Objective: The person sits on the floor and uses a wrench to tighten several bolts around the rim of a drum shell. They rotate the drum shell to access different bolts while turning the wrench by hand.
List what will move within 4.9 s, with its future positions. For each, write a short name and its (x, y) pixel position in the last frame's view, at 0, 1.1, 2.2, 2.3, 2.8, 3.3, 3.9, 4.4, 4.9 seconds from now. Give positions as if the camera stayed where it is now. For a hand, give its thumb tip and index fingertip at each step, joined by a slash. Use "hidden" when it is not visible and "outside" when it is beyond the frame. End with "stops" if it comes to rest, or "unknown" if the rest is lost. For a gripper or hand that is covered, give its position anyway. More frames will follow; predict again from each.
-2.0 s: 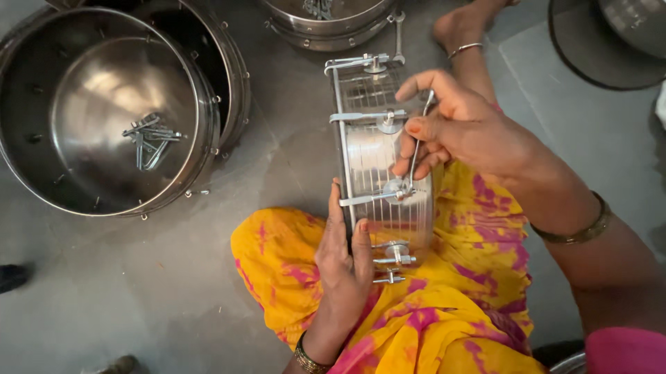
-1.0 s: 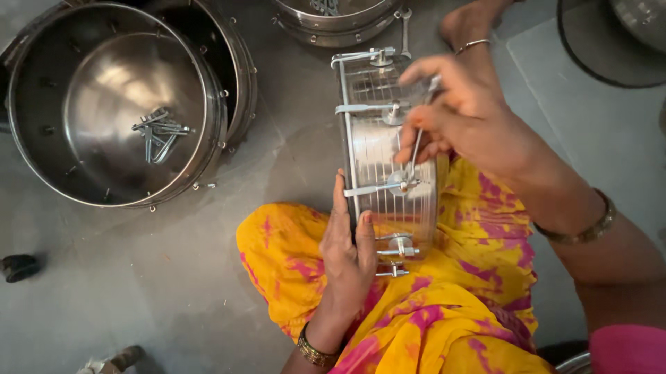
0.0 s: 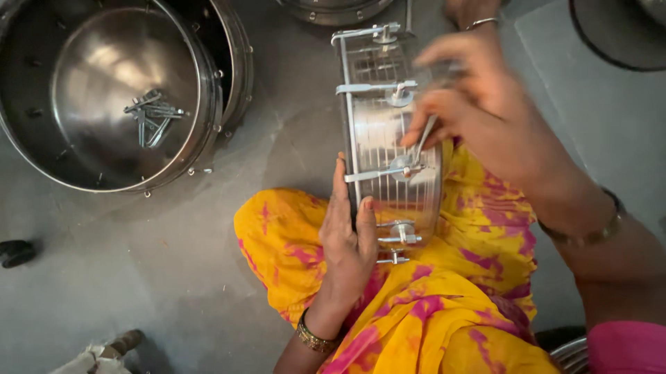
steel drum with tension hooks: (390, 143) (388, 139) (391, 119) (392, 120) (388, 122) (389, 115) (388, 124) stops
open-ended steel wrench: (430, 121) (479, 271) (473, 274) (472, 265) (548, 222) (492, 144) (470, 139) (471, 182) (455, 121)
left hand: (364, 196)/(338, 158) (377, 194)/(344, 154) (386, 212)/(362, 163) (385, 213)/(362, 164) (371, 200)/(339, 168) (370, 196)/(344, 170) (374, 202)/(347, 173) (367, 200)/(340, 174) (369, 199)/(343, 173)
right hand: (440, 103)/(432, 72) (472, 288)/(464, 280) (488, 287)/(466, 274) (495, 292)/(480, 278) (536, 244)/(508, 229) (488, 149)/(545, 107) (471, 146)/(494, 89) (475, 182)/(465, 162) (460, 127)/(472, 76)

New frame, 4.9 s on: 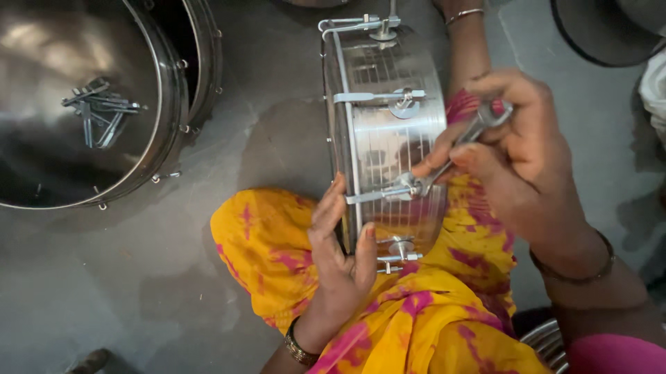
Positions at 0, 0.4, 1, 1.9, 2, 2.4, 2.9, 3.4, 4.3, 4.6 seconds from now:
open-ended steel wrench: (460, 146) (501, 179) (469, 195) (502, 125) (501, 173) (465, 212) (483, 126) (473, 177) (432, 235) (498, 226)
right hand: (465, 153)/(477, 99) (496, 181)/(543, 132) (463, 206)/(488, 169) (482, 138)/(515, 74) (482, 177)/(495, 142) (446, 214)/(451, 184) (467, 135)/(493, 65) (454, 189)/(468, 155) (431, 244)/(416, 217) (522, 223)/(459, 213)

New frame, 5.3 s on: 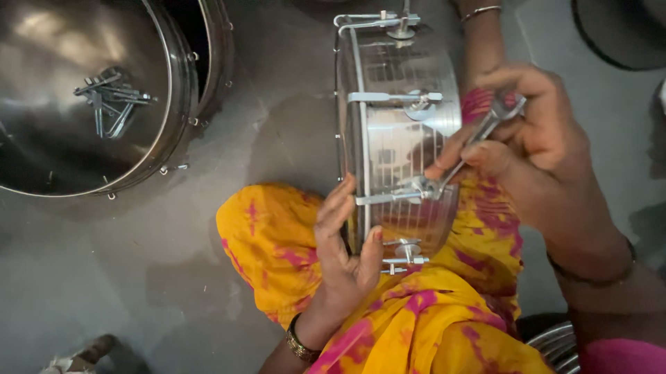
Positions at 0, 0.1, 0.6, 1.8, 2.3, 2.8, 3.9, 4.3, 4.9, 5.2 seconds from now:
steel drum with tension hooks: (400, 143) (400, 146) (399, 142) (402, 166) (409, 171) (403, 163) (405, 170) (402, 177) (403, 166) (401, 172)
open-ended steel wrench: (470, 143) (472, 140) (461, 232) (568, 117) (485, 184) (508, 80) (475, 188) (447, 97) (481, 175) (442, 99)
left hand: (375, 226)/(350, 198) (375, 225)/(349, 199) (371, 223)/(346, 195) (371, 144)/(343, 80) (381, 200)/(351, 135) (369, 198)/(336, 143) (373, 201)/(348, 150) stops
right hand: (470, 148)/(480, 83) (477, 149)/(490, 84) (446, 234)/(440, 221) (535, 121)/(645, 68) (479, 172)/(510, 140) (502, 92)/(530, 25) (459, 192)/(469, 190) (450, 73)/(454, 19) (480, 167)/(489, 132) (449, 87)/(448, 34)

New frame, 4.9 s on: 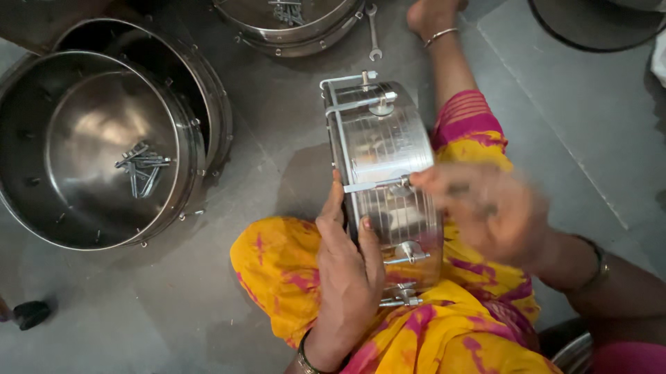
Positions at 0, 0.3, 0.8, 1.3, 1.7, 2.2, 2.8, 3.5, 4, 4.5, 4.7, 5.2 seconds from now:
steel drum with tension hooks: (386, 190) (385, 195) (390, 189) (386, 195) (387, 189) (387, 192) (391, 194) (387, 191) (389, 204) (385, 191) (384, 186) (386, 200)
open-ended steel wrench: (454, 190) (414, 124) (441, 211) (451, 112) (445, 206) (438, 111) (425, 131) (434, 223) (410, 125) (440, 220) (438, 223) (431, 121)
right hand: (453, 183)/(452, 152) (416, 114)/(410, 68) (436, 216)/(425, 212) (449, 126)/(460, 62) (440, 209)/(437, 198) (437, 116)/(442, 62) (420, 124)/(410, 77) (426, 233)/(429, 228) (408, 114)/(394, 75) (431, 229)/(422, 210) (433, 236)/(438, 224) (433, 110)/(430, 62)

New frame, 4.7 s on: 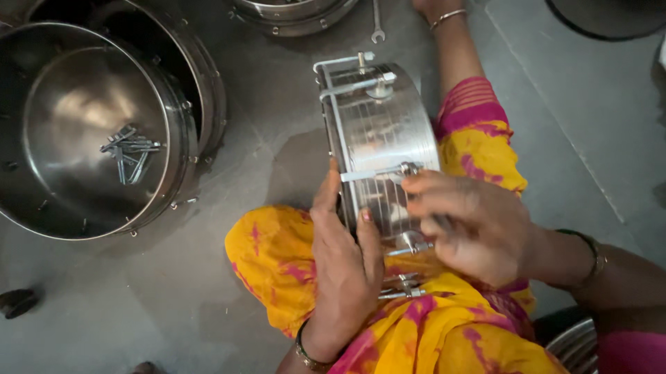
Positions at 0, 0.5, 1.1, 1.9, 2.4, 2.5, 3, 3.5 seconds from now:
steel drum with tension hooks: (383, 177) (385, 191) (387, 181) (385, 181) (388, 184) (388, 188) (388, 181) (386, 177)
open-ended steel wrench: (438, 216) (433, 110) (452, 138) (436, 208) (429, 113) (433, 110) (439, 205) (441, 189)
right hand: (432, 229)/(437, 216) (435, 98)/(433, 47) (446, 163)/(460, 118) (432, 212)/(434, 203) (425, 97)/(411, 52) (434, 97)/(429, 46) (427, 227)/(432, 213) (434, 199)/(442, 189)

